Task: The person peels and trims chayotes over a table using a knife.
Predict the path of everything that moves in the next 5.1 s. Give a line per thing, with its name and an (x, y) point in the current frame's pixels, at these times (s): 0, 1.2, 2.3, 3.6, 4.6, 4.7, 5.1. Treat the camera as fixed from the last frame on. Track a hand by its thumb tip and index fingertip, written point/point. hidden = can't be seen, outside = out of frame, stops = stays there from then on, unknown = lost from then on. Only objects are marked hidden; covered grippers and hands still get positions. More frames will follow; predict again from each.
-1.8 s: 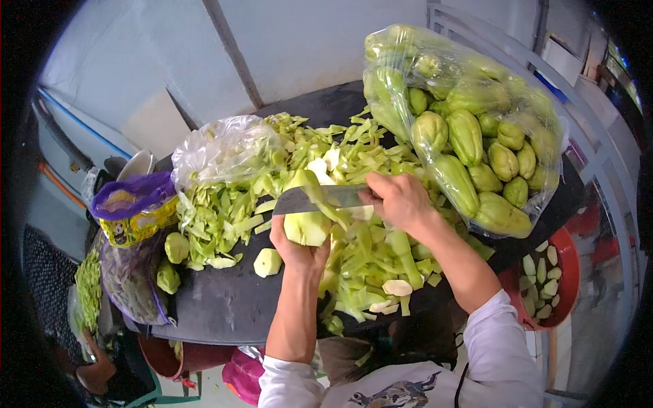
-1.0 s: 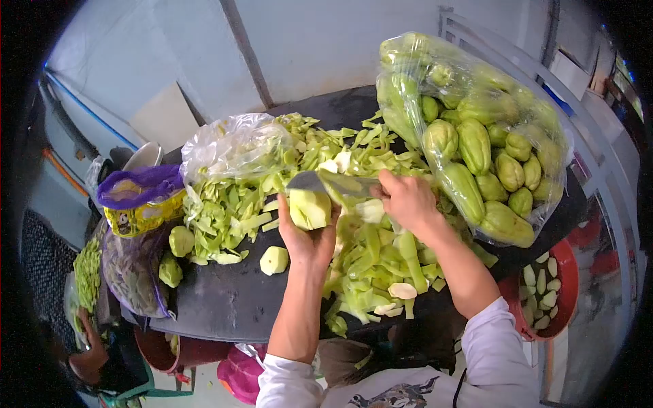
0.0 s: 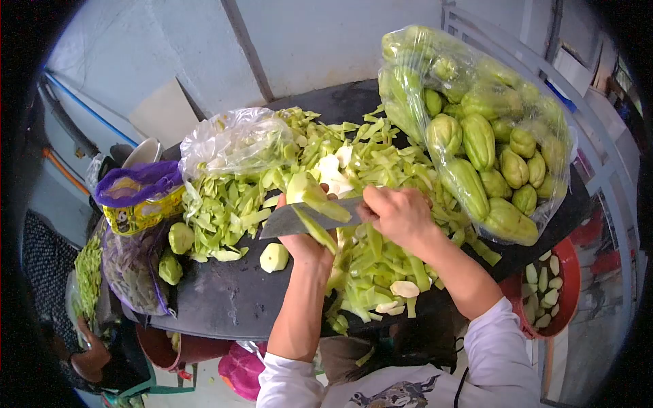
large kitchen knife: (318, 215) (317, 214) (352, 162) (332, 201) (340, 186) (339, 187) (352, 168)
peeled chayote: (305, 196) (317, 194) (313, 201) (304, 202) (317, 209) (314, 207) (323, 204)
left hand: (278, 200)/(304, 182) (290, 200)/(316, 180) (283, 196)/(317, 176) (274, 198)/(299, 183) (285, 197)/(309, 181) (282, 197)/(307, 179) (295, 199)/(330, 180)
right hand: (364, 205)/(377, 203) (363, 206)/(373, 201) (396, 181)/(397, 174) (370, 198)/(381, 195) (380, 194)/(388, 190) (380, 192)/(388, 188) (396, 182)/(396, 174)

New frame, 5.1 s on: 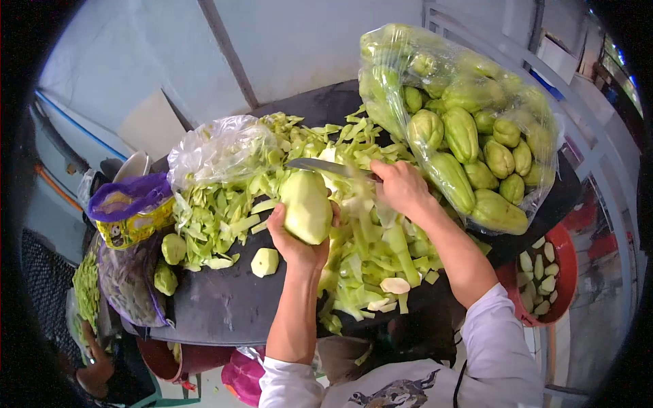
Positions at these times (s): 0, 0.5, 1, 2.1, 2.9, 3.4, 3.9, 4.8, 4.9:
large kitchen knife: (335, 169) (307, 226) (300, 235) (318, 204) (306, 210) (328, 170) (293, 238) (322, 185) (330, 171)
peeled chayote: (305, 206) (294, 199) (294, 203) (294, 202) (317, 207) (295, 203) (302, 204) (310, 212) (309, 208)
left hand: (277, 203)/(311, 183) (257, 198)/(298, 180) (268, 200)/(296, 187) (269, 201)/(289, 187) (286, 203)/(310, 188) (266, 198)/(295, 179) (278, 200)/(302, 188) (282, 199)/(304, 184) (285, 198)/(307, 181)
right hand: (379, 180)/(378, 172) (357, 203)/(357, 199) (352, 206)/(353, 204) (373, 191)/(372, 188) (356, 194)/(359, 188) (378, 185)/(376, 174) (341, 207)/(346, 206) (372, 182)/(370, 178) (378, 180)/(377, 172)

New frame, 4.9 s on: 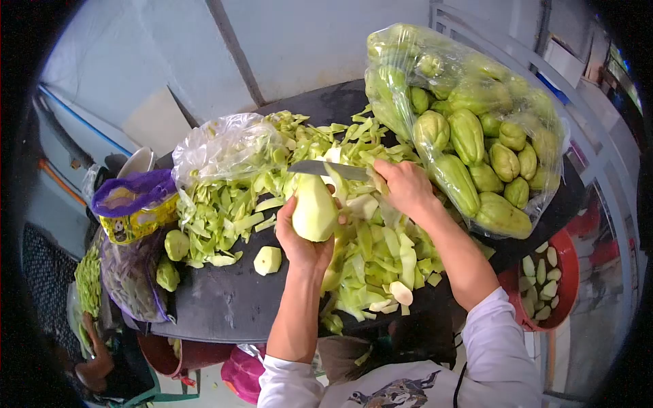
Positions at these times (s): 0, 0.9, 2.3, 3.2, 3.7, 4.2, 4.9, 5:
large kitchen knife: (335, 170) (329, 178) (340, 168) (351, 146) (352, 151) (368, 156) (377, 120) (366, 130)
peeled chayote: (313, 208) (301, 207) (307, 206) (306, 187) (328, 173) (310, 167) (290, 171) (296, 166)
left hand: (289, 197)/(312, 181) (277, 197)/(296, 180) (284, 196)/(310, 178) (300, 194)/(287, 167) (343, 206)/(352, 162) (302, 173)/(322, 132) (282, 164)/(288, 162) (284, 158)/(293, 155)
right hand: (383, 181)/(382, 173) (374, 186)/(378, 179) (385, 185)/(386, 174) (392, 187)/(399, 175) (382, 190)/(402, 180) (389, 186)/(407, 179) (398, 169)/(399, 151) (391, 177)/(389, 159)

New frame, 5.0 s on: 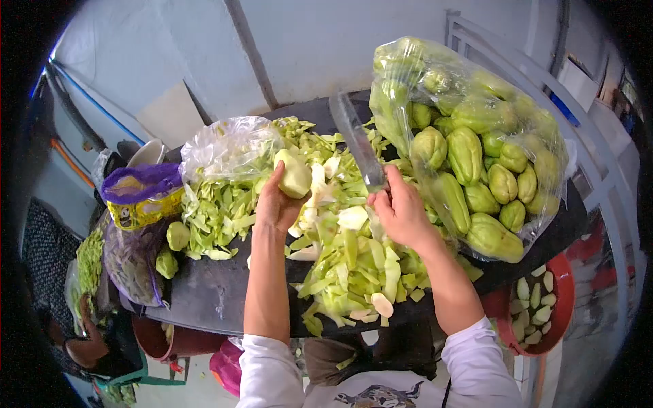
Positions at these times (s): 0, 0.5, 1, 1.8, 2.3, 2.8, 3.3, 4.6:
large kitchen knife: (359, 145) (317, 173) (298, 193) (297, 194) (300, 190) (333, 160) (324, 168) (309, 182)
peeled chayote: (293, 173) (289, 201) (288, 205) (297, 205) (301, 207) (319, 199) (320, 207) (334, 208)
left hand: (281, 165)/(292, 162) (260, 185)/(279, 178) (267, 194)/(277, 187) (273, 194)/(287, 187) (279, 194)/(290, 187) (300, 204)/(310, 181) (330, 222)/(326, 186) (337, 221)/(333, 183)
right hand: (380, 192)/(380, 175) (343, 214)/(351, 208) (330, 233)/(335, 227) (331, 231)/(335, 224) (329, 232)/(338, 223) (348, 217)/(354, 201) (331, 234)/(343, 208) (329, 255)/(358, 194)

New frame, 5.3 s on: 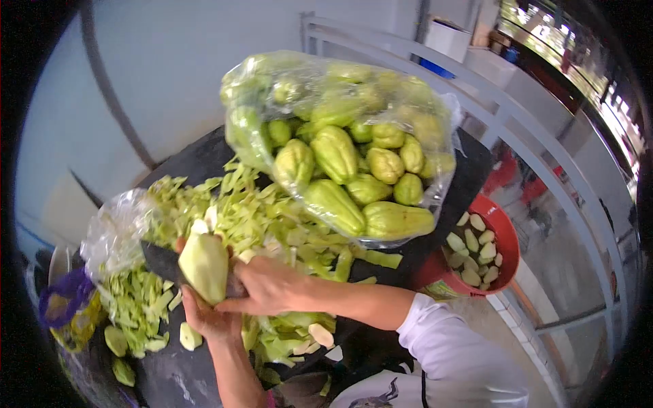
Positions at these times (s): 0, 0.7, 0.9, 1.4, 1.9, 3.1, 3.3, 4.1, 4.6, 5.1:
large kitchen knife: (178, 268) (203, 231) (201, 229) (194, 246) (196, 243) (201, 217) (192, 249) (194, 243) (193, 241) (201, 233)
peeled chayote: (205, 266) (199, 264) (203, 269) (181, 265) (183, 264) (185, 265) (175, 271) (192, 270) (195, 274) (184, 276)
left hand: (181, 287)/(186, 241) (163, 272)/(179, 239) (171, 265)/(186, 239) (197, 250)/(174, 246) (203, 255)/(171, 248) (158, 267)/(172, 242) (147, 276)/(155, 247) (163, 275)/(181, 249) (162, 273)/(183, 246) (154, 273)/(173, 248)
right hand: (225, 307)/(242, 273) (220, 293)/(238, 261) (217, 286)/(231, 256) (232, 277)/(234, 264) (234, 275)/(237, 262) (230, 260)/(239, 246) (225, 279)/(237, 267) (217, 281)/(223, 266) (218, 290)/(227, 270) (227, 268)/(239, 253)

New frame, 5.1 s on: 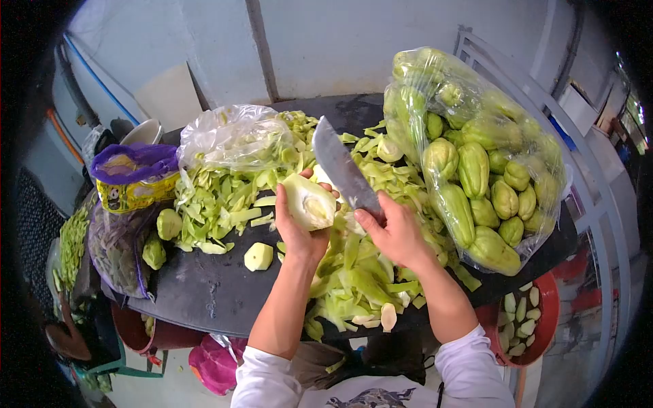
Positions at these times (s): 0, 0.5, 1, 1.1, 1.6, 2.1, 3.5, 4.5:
large kitchen knife: (347, 173) (337, 179) (325, 180) (327, 178) (331, 185) (327, 183) (281, 227) (324, 186)
peeled chayote: (308, 202) (307, 204) (319, 213) (315, 216) (313, 215) (315, 212) (269, 203) (304, 204)
left hand: (279, 184)/(310, 173) (272, 187)/(304, 175) (287, 198)/(313, 184) (283, 198)/(308, 184) (288, 196)/(314, 183) (289, 197)/(306, 186) (234, 203)/(261, 184) (270, 185)/(302, 175)
right hand: (357, 216)/(371, 209) (352, 217)/(366, 216) (345, 223)/(358, 220) (346, 224)/(360, 223) (341, 235)/(357, 222) (347, 226)/(356, 219) (342, 253)/(328, 237) (348, 230)/(352, 208)

